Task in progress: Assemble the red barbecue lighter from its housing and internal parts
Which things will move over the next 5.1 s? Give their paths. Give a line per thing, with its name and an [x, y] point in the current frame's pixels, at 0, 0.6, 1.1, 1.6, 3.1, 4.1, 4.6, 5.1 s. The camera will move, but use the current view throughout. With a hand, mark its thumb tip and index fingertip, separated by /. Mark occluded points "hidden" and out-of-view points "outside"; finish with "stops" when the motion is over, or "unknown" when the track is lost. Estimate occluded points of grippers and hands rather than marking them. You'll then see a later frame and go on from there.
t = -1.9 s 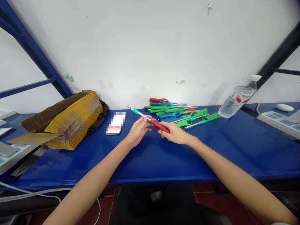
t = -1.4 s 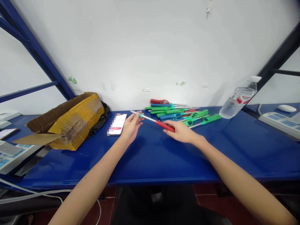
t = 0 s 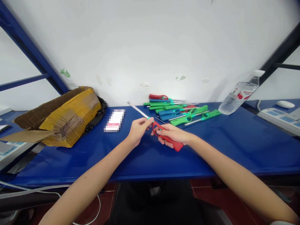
red barbecue lighter: [158, 128] [159, 128] [159, 120] [167, 121] [183, 123] stops
left hand: [153, 118]/[152, 125] [152, 117]/[156, 120] [144, 110]/[149, 113] [169, 146]/[163, 153] [170, 149]/[162, 154] [171, 155]/[163, 158] stops
right hand: [156, 131]/[153, 135] [158, 130]/[153, 134] [162, 127]/[158, 122] [176, 130]/[168, 124] [188, 131]/[184, 129] [188, 132]/[183, 129] [188, 130]/[181, 125] [189, 130]/[181, 123]

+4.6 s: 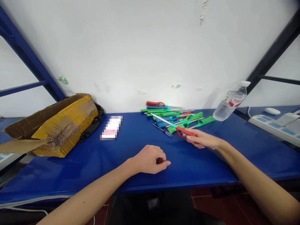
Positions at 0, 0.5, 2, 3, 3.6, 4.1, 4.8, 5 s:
red barbecue lighter: [180, 130] [180, 130] [170, 123] [163, 134] [164, 134] [164, 134] [164, 129] [164, 129]
left hand: [169, 163]/[160, 167] [169, 164]/[160, 167] [169, 164]/[161, 167] [169, 165]/[160, 167] [168, 165]/[159, 168] [168, 165]/[160, 168] [161, 144]/[157, 152] [163, 148]/[156, 155]
right hand: [185, 137]/[178, 132] [186, 137]/[178, 130] [175, 124]/[169, 126] [164, 133]/[168, 139] [166, 131]/[168, 139] [166, 134]/[163, 139] [168, 132]/[164, 132] [169, 130]/[165, 133]

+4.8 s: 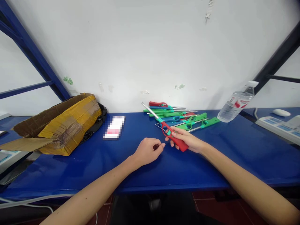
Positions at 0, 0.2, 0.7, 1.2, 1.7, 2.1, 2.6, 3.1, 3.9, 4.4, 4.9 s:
left hand: [164, 145]/[160, 153] [166, 148]/[159, 156] [169, 154]/[160, 161] [172, 162]/[163, 166] [174, 167]/[165, 168] [173, 165]/[164, 167] [173, 164]/[164, 167] [172, 164]/[163, 167] [173, 164]/[164, 167] [173, 165]/[164, 167] [168, 153]/[163, 158]
right hand: [171, 133]/[167, 133] [172, 131]/[168, 134] [175, 132]/[181, 137] [176, 135]/[181, 139] [177, 135]/[182, 138] [173, 135]/[179, 137] [172, 133]/[174, 135] [175, 132]/[180, 138] [176, 135]/[180, 140] [175, 134]/[179, 139] [170, 135]/[171, 138]

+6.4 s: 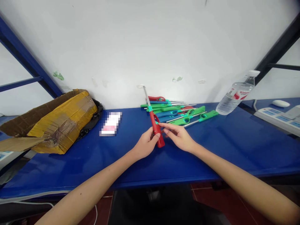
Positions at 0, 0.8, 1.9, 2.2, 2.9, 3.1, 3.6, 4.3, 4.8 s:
red barbecue lighter: [154, 122] [162, 118] [168, 125] [169, 131] [169, 129] [169, 129] [170, 129] [171, 127] [170, 127]
left hand: [160, 134]/[162, 130] [156, 131]/[159, 124] [160, 136]/[168, 135] [164, 141]/[167, 145] [165, 143]/[173, 145] [166, 142]/[172, 147] [167, 143]/[173, 146] [171, 144]/[173, 145] [171, 149]/[173, 150]
right hand: [164, 130]/[157, 124] [164, 131]/[159, 125] [165, 126]/[165, 127] [166, 126]/[166, 125] [168, 125]/[168, 124] [167, 125]/[168, 124] [168, 126]/[168, 124] [168, 121]/[168, 122] [167, 122]/[166, 122]

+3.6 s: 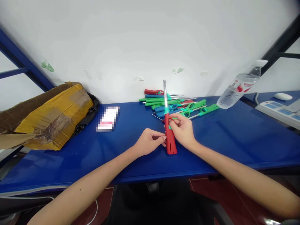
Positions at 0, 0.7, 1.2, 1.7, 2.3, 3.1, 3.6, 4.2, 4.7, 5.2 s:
red barbecue lighter: [169, 124] [170, 121] [169, 121] [157, 115] [173, 122] [175, 123] [175, 124] [173, 122] [161, 120] [162, 119]
left hand: [166, 138]/[171, 141] [170, 139]/[172, 140] [170, 144]/[172, 145] [162, 135]/[164, 136] [168, 148]/[171, 149] [168, 153]/[171, 154] [169, 152]/[171, 154] [168, 143]/[170, 146] [167, 143]/[167, 150] [167, 144]/[165, 152]
right hand: [167, 120]/[167, 119] [167, 116]/[167, 116] [166, 116]/[165, 116] [158, 131]/[158, 117] [178, 125]/[174, 127] [180, 126]/[176, 128] [180, 126]/[176, 128] [178, 124]/[174, 125] [165, 121]/[160, 125] [161, 120]/[161, 127]

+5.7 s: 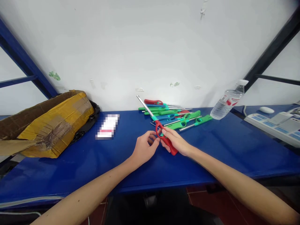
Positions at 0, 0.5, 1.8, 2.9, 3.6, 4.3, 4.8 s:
red barbecue lighter: [159, 129] [156, 130] [160, 129] [160, 130] [161, 126] [152, 130] [153, 130]
right hand: [161, 129]/[159, 134] [159, 132]/[155, 130] [162, 138]/[159, 141] [161, 142]/[156, 141] [160, 140]/[156, 138] [161, 135]/[154, 134] [162, 134]/[157, 135]

